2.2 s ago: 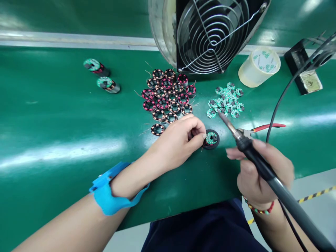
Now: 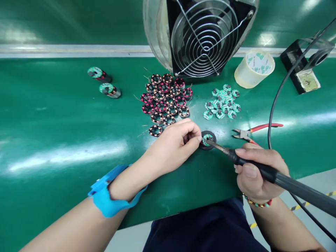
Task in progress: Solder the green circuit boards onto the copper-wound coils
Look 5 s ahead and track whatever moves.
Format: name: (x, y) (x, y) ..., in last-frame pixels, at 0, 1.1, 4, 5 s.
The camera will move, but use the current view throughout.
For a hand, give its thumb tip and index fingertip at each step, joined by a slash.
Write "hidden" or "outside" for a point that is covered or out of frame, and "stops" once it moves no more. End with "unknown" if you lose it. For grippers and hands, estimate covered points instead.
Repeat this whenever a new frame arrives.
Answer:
soldering iron: (273, 176) (261, 161) hidden (235, 150)
left hand: (198, 136)/(197, 144) (197, 137)/(197, 144) (197, 138)/(198, 146) (208, 142)/(208, 141)
right hand: (242, 166)/(235, 151) (235, 148)/(243, 124) unknown

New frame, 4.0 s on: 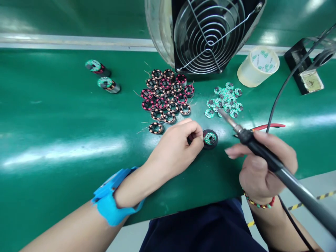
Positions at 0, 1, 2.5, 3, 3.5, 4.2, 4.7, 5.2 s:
soldering iron: hidden (237, 150) (239, 149) (237, 151) (222, 158) (226, 161) (228, 160) (229, 151)
red coil with green circuit board: (208, 139) (211, 139) (125, 103) (113, 92) stops
copper-wound coil: (156, 128) (156, 128) (156, 128) (156, 129) (207, 150) (208, 155) (209, 151) (210, 142)
left hand: (198, 137)/(199, 145) (209, 141)/(209, 140) (124, 101)/(124, 97) (161, 134)/(152, 127) (209, 156)/(200, 156) (204, 148)/(195, 153) (204, 152)/(192, 157) (185, 122)/(190, 120)

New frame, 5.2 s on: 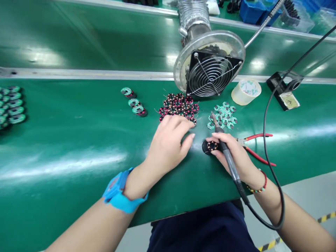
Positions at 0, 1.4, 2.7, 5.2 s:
soldering iron: (227, 154) (239, 151) (229, 146) (256, 174)
copper-wound coil: (212, 146) (210, 144) (199, 145) (196, 143)
round green circuit board: hidden (224, 145) (213, 146) (212, 144)
left hand: (192, 132)/(196, 130) (216, 147)/(216, 134) (207, 144)/(208, 148) (204, 141)/(204, 146)
right hand: (215, 150)/(212, 135) (224, 150)/(227, 135) (213, 151)/(214, 132) (234, 170)/(236, 157)

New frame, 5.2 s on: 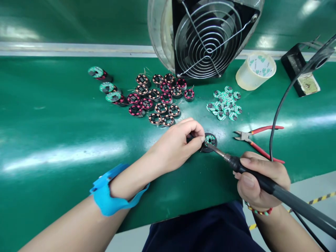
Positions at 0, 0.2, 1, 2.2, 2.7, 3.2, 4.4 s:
soldering iron: (268, 185) (257, 178) (227, 158) (281, 185) (273, 180) hidden (233, 162)
copper-wound coil: (191, 139) (191, 138) (193, 143) (192, 141) (192, 140) (192, 140) (197, 142)
left hand: (201, 137)/(200, 142) (200, 137)/(200, 143) (203, 142)/(204, 147) (199, 138)/(200, 146) (198, 138)/(199, 145) (198, 138)/(199, 145) (209, 140)/(209, 146)

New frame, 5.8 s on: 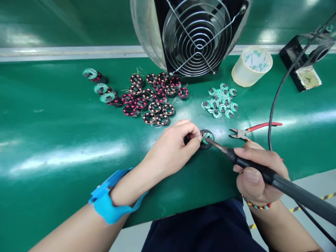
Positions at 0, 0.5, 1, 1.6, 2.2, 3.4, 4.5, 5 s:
soldering iron: (270, 176) (268, 175) (259, 166) (224, 149) (234, 154) (232, 157) (232, 153) (223, 159)
copper-wound coil: (187, 140) (188, 138) (188, 138) (186, 136) (200, 138) (177, 118) (121, 80) (121, 80)
round green circuit board: (207, 138) (207, 137) (207, 137) (207, 137) (214, 139) (180, 118) (119, 76) (119, 76)
red-wound coil: (131, 111) (131, 111) (131, 111) (131, 111) (131, 111) hidden hidden (203, 141)
left hand: (198, 136)/(197, 145) (198, 134)/(197, 144) (198, 135)/(197, 144) (195, 135)/(197, 139) (203, 141)/(204, 139) (176, 122)/(178, 110) (128, 105)/(133, 102) (201, 147)/(197, 149)
right hand: (242, 172)/(233, 149) (237, 167)/(228, 147) (230, 160)/(236, 133) (207, 144)/(205, 125) (216, 145)/(218, 131) (212, 153)/(219, 133) (215, 150)/(219, 130) (205, 157)/(205, 136)

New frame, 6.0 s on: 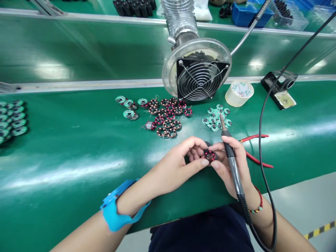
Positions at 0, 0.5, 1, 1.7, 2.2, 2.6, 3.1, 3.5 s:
soldering iron: (232, 160) (223, 162) (223, 162) (222, 164) (221, 163) (226, 161) (228, 157) (215, 155)
red-wound coil: (211, 155) (206, 158) (209, 155) (206, 157) (206, 157) (211, 154) (213, 150) (206, 150)
left hand: (208, 158)/(208, 152) (204, 154)/(208, 156) (201, 147)/(202, 153) (195, 140)/(191, 150) (200, 149)/(198, 158) (183, 132)/(182, 140) (156, 126)/(152, 131) (143, 104)/(145, 99)
right hand: (211, 165)/(222, 140) (206, 167)/(212, 144) (207, 161)/(210, 144) (208, 164)/(209, 144) (208, 164)/(208, 145) (209, 160)/(212, 143) (212, 156)/(217, 139) (207, 154)/(203, 141)

